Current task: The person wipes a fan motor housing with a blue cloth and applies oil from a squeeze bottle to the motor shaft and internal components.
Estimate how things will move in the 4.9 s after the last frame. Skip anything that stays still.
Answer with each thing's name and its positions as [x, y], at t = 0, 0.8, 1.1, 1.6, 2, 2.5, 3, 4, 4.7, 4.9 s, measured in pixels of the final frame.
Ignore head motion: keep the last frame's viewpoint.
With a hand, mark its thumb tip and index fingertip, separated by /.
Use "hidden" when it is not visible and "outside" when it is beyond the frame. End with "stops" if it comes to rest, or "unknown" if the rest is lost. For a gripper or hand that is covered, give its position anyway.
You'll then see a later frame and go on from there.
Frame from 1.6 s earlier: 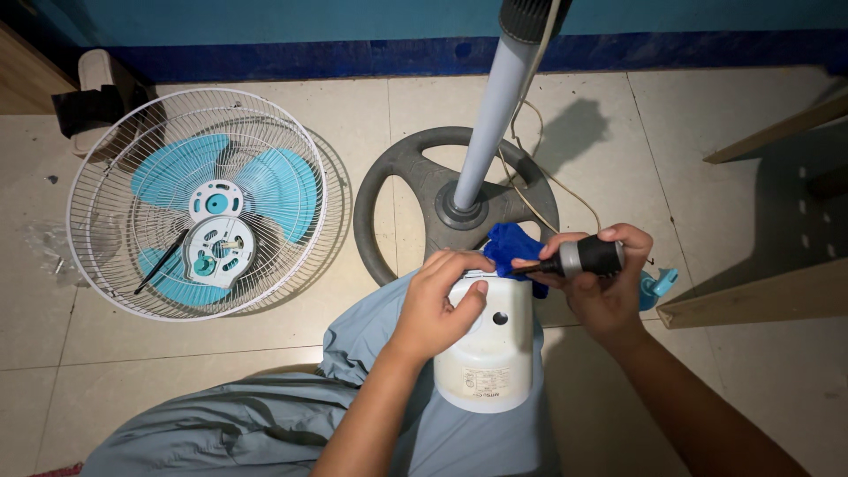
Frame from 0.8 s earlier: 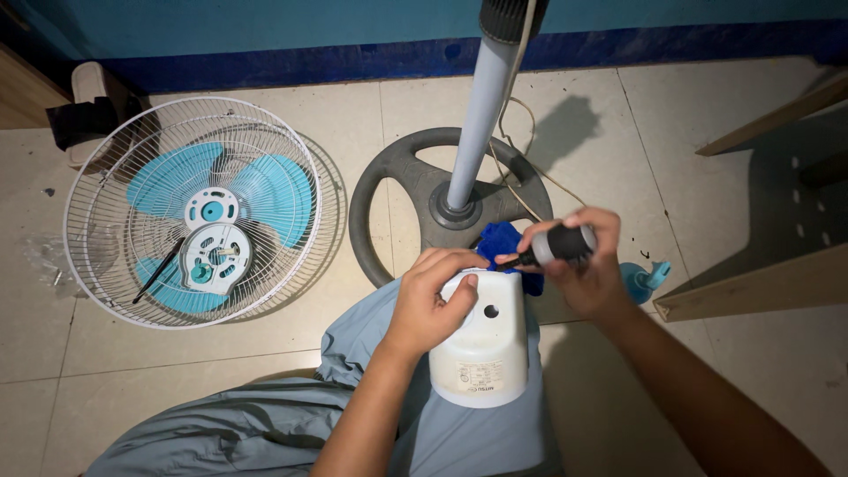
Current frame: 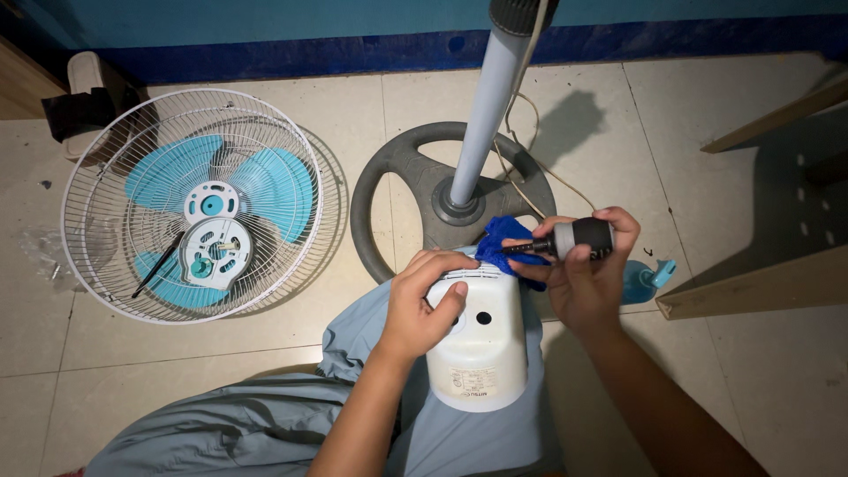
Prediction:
white plastic fan motor housing: [477, 339] [490, 348] [491, 346] [464, 314] [448, 283] [436, 279] [450, 278] [465, 274] stops
blue cloth: [507, 245] [504, 247] [504, 250] [516, 257] [513, 252] [501, 254] [516, 257] [527, 257] [520, 233] [531, 238]
black and gray stubby screwdriver: [574, 240] [571, 238] [568, 235] [558, 222] [556, 228] [539, 242] [563, 239] [557, 260] [541, 260] [541, 281]
left hand: [461, 287]/[469, 265] [478, 305]/[475, 273] [483, 300]/[479, 276] [484, 272]/[477, 247] [511, 325]/[485, 256] [489, 325]/[475, 270] [510, 330]/[513, 285] [518, 322]/[516, 264] [517, 321]/[511, 255] [517, 317]/[510, 255]
right hand: [583, 248]/[591, 215] [577, 247]/[584, 210] [576, 238]/[579, 202] [566, 219]/[571, 194] [571, 223]/[567, 197] [569, 226]/[545, 215] [573, 236]/[570, 203] [543, 282]/[549, 236] [526, 284]/[530, 237] [528, 311]/[532, 262]

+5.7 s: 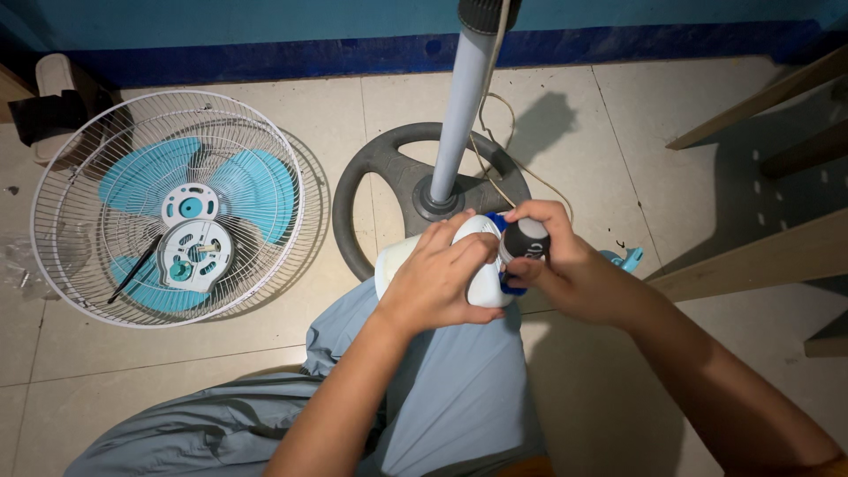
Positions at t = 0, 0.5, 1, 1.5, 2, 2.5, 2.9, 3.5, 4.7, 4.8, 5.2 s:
white plastic fan motor housing: [448, 265] [442, 261] [425, 261] [412, 276] [394, 279] [378, 284] [381, 297] [410, 291] [431, 284] stops
blue cloth: [501, 238] [503, 248] [493, 246] [486, 254] [486, 256] [485, 258] [482, 261] [480, 266] [491, 271] stops
black and gray stubby screwdriver: [525, 241] [531, 244] [530, 235] [555, 224] [581, 214] [577, 214] [574, 216] [541, 226] [529, 215] [533, 218] [527, 225]
left hand: [497, 315]/[489, 256] [489, 308]/[476, 245] [479, 297]/[471, 255] [475, 316]/[454, 254] [460, 315]/[424, 259] [461, 314]/[423, 265] [464, 320]/[410, 246] [486, 330]/[460, 263] [487, 332]/[471, 277] [484, 330]/[471, 277] [486, 330]/[484, 272]
right hand: [513, 262]/[511, 220] [523, 261]/[517, 222] [529, 247]/[526, 208] [579, 221]/[567, 184] [619, 220]/[608, 177] [608, 215]/[597, 175] [606, 215]/[594, 176] [563, 217]/[553, 183] [530, 216]/[535, 177] [549, 215]/[541, 179] [536, 223]/[531, 192]

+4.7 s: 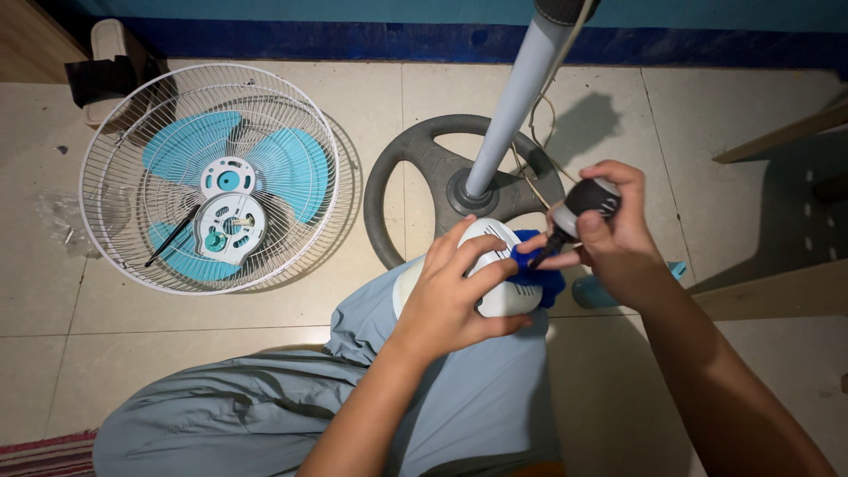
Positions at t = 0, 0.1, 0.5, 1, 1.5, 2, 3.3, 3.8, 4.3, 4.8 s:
blue cloth: [535, 265] [536, 265] [535, 260] [536, 262] [539, 264] [539, 264] [545, 291] stops
black and gray stubby screwdriver: [580, 212] [586, 215] [576, 222] [570, 217] [568, 217] [570, 217] [515, 230] [516, 253] [512, 244] [515, 235]
left hand: [525, 326]/[515, 269] [522, 324]/[515, 269] [524, 324]/[530, 265] [527, 319]/[524, 263] [526, 319]/[515, 257] [525, 316]/[518, 260] [526, 319]/[506, 255] [529, 317]/[504, 251] [525, 321]/[504, 263] [531, 333]/[503, 275]
right hand: [584, 212]/[589, 173] [607, 213]/[597, 176] [587, 221]/[583, 189] [581, 212]/[578, 183] [576, 221]/[575, 181] [582, 226]/[577, 185] [504, 249]/[501, 208] [503, 281]/[497, 235] [503, 269]/[498, 224] [505, 254]/[503, 216]

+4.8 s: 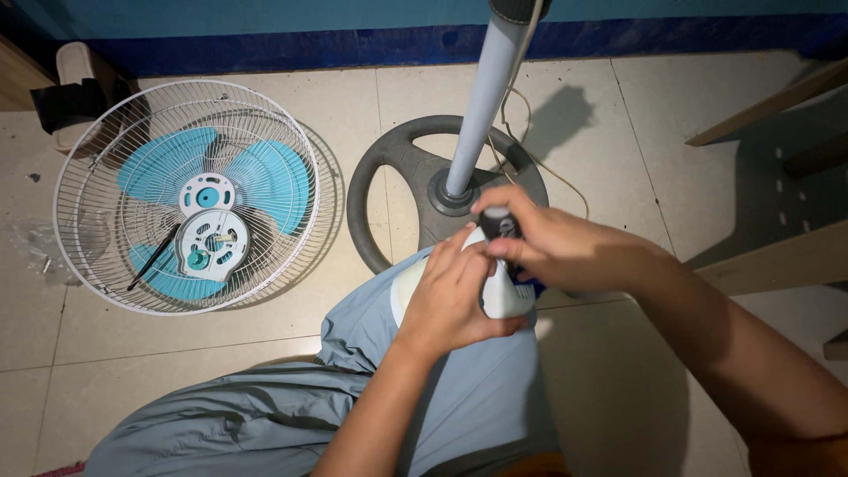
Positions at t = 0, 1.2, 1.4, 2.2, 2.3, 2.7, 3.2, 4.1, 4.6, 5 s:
white plastic fan motor housing: [464, 281] [460, 280] [461, 283] [464, 287] [463, 286] [458, 285] [451, 291] [381, 334] [407, 383] [413, 299]
blue cloth: [531, 281] [517, 248] [516, 247] [515, 249] [515, 250] [511, 251] [494, 239] [535, 350] [603, 434] [598, 324]
black and gray stubby screwdriver: [500, 229] [558, 215] [563, 214] [553, 227] [557, 225] [547, 254] [512, 253] [581, 221] [707, 407] [653, 375]
left hand: [522, 325]/[490, 270] [522, 312]/[481, 259] [529, 313]/[491, 261] [530, 319]/[494, 271] [525, 319]/[487, 272] [519, 317]/[471, 256] [513, 315]/[462, 248] [484, 380]/[399, 274] [518, 420]/[392, 282] [523, 363]/[402, 162]
right hand: [491, 248]/[487, 211] [584, 198]/[568, 182] [589, 199]/[571, 181] [557, 245]/[556, 201] [565, 238]/[558, 197] [538, 276]/[552, 235] [509, 283]/[503, 236] [648, 221]/[602, 156] [697, 472]/[692, 372] [715, 456]/[590, 303]

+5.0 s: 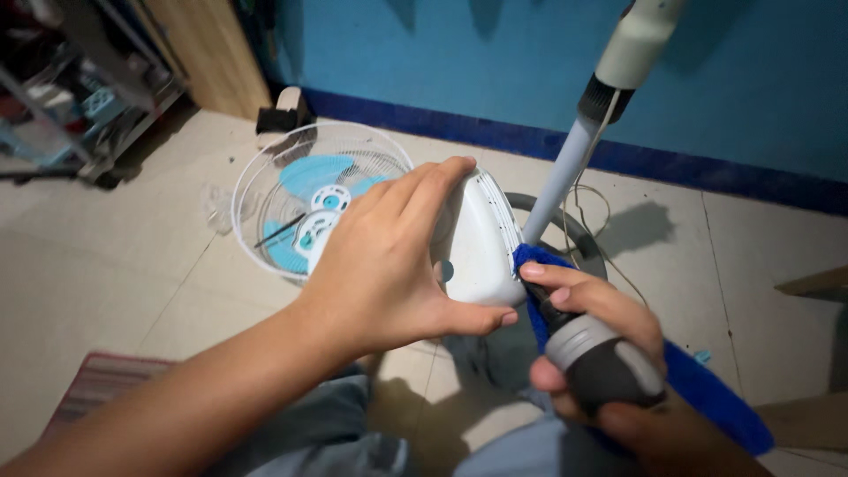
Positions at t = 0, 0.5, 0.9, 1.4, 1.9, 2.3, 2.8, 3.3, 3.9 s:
white plastic fan motor housing: [444, 249] [426, 217] [427, 214] [402, 208] [388, 187] [385, 185] [393, 192] stops
blue cloth: [563, 311] [490, 289] [497, 245] [471, 233] [456, 199] [449, 194] [470, 220] [465, 208] [452, 209]
black and gray stubby screwdriver: [594, 358] [554, 322] [588, 272] [554, 205] [514, 238] [508, 223] [545, 249] [551, 210] [526, 189]
left hand: [503, 322]/[463, 167] [483, 281]/[432, 153] [473, 275]/[418, 159] [457, 261]/[409, 145] [441, 237]/[390, 130] [438, 231]/[382, 130] [443, 234]/[389, 138] [445, 241]/[415, 138] [445, 242]/[449, 182]
right hand: [614, 412]/[568, 306] [528, 334]/[556, 276] [578, 263]/[584, 235] [557, 213]/[592, 186] [486, 258]/[540, 236] [475, 232]/[528, 219] [573, 243]/[525, 217] [526, 228]/[578, 210] [517, 201]/[554, 175]

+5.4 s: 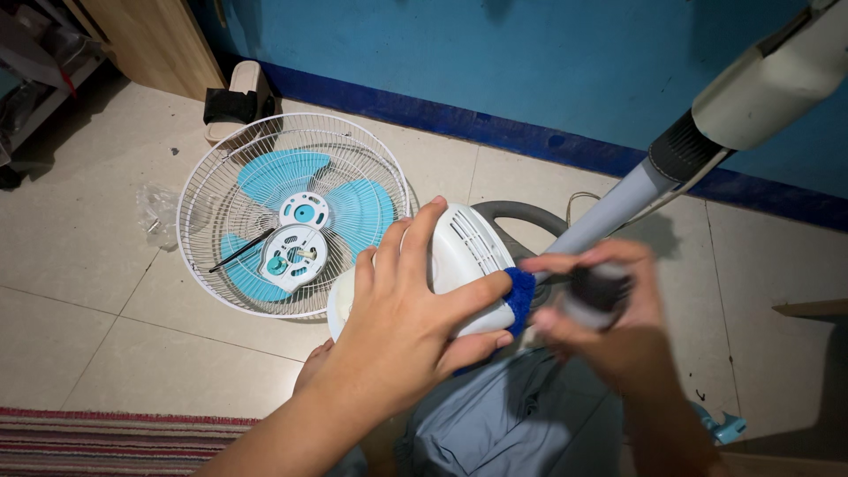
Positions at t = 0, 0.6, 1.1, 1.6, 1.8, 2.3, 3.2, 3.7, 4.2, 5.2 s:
white plastic fan motor housing: [431, 278] [431, 278] [434, 288] [423, 286] [425, 289] [439, 287] [548, 365] [573, 391] [569, 406] [577, 417]
blue cloth: [518, 299] [514, 349] [540, 355] [547, 355] [536, 357] [531, 357] [622, 386] [619, 423] [629, 425] [637, 401]
black and gray stubby screwdriver: [594, 294] [610, 298] [611, 291] [597, 289] [586, 292] [585, 285] [755, 320] [710, 405] [731, 422] [715, 428]
left hand: [506, 347]/[508, 281] [509, 349]/[517, 289] [508, 352]/[509, 271] [500, 357]/[513, 272] [503, 362]/[520, 280] [517, 366]/[534, 319] [600, 409]/[598, 328] [608, 435]/[602, 370] [606, 463]/[575, 341] [592, 431]/[587, 359]
right hand: [538, 312]/[588, 252] [556, 312]/[599, 258] [566, 320]/[577, 268] [555, 327]/[554, 275] [544, 328]/[543, 279] [552, 321]/[553, 262] [718, 338]/[756, 268] [673, 395]/[742, 377] [678, 421]/[770, 392] [660, 418]/[751, 407]

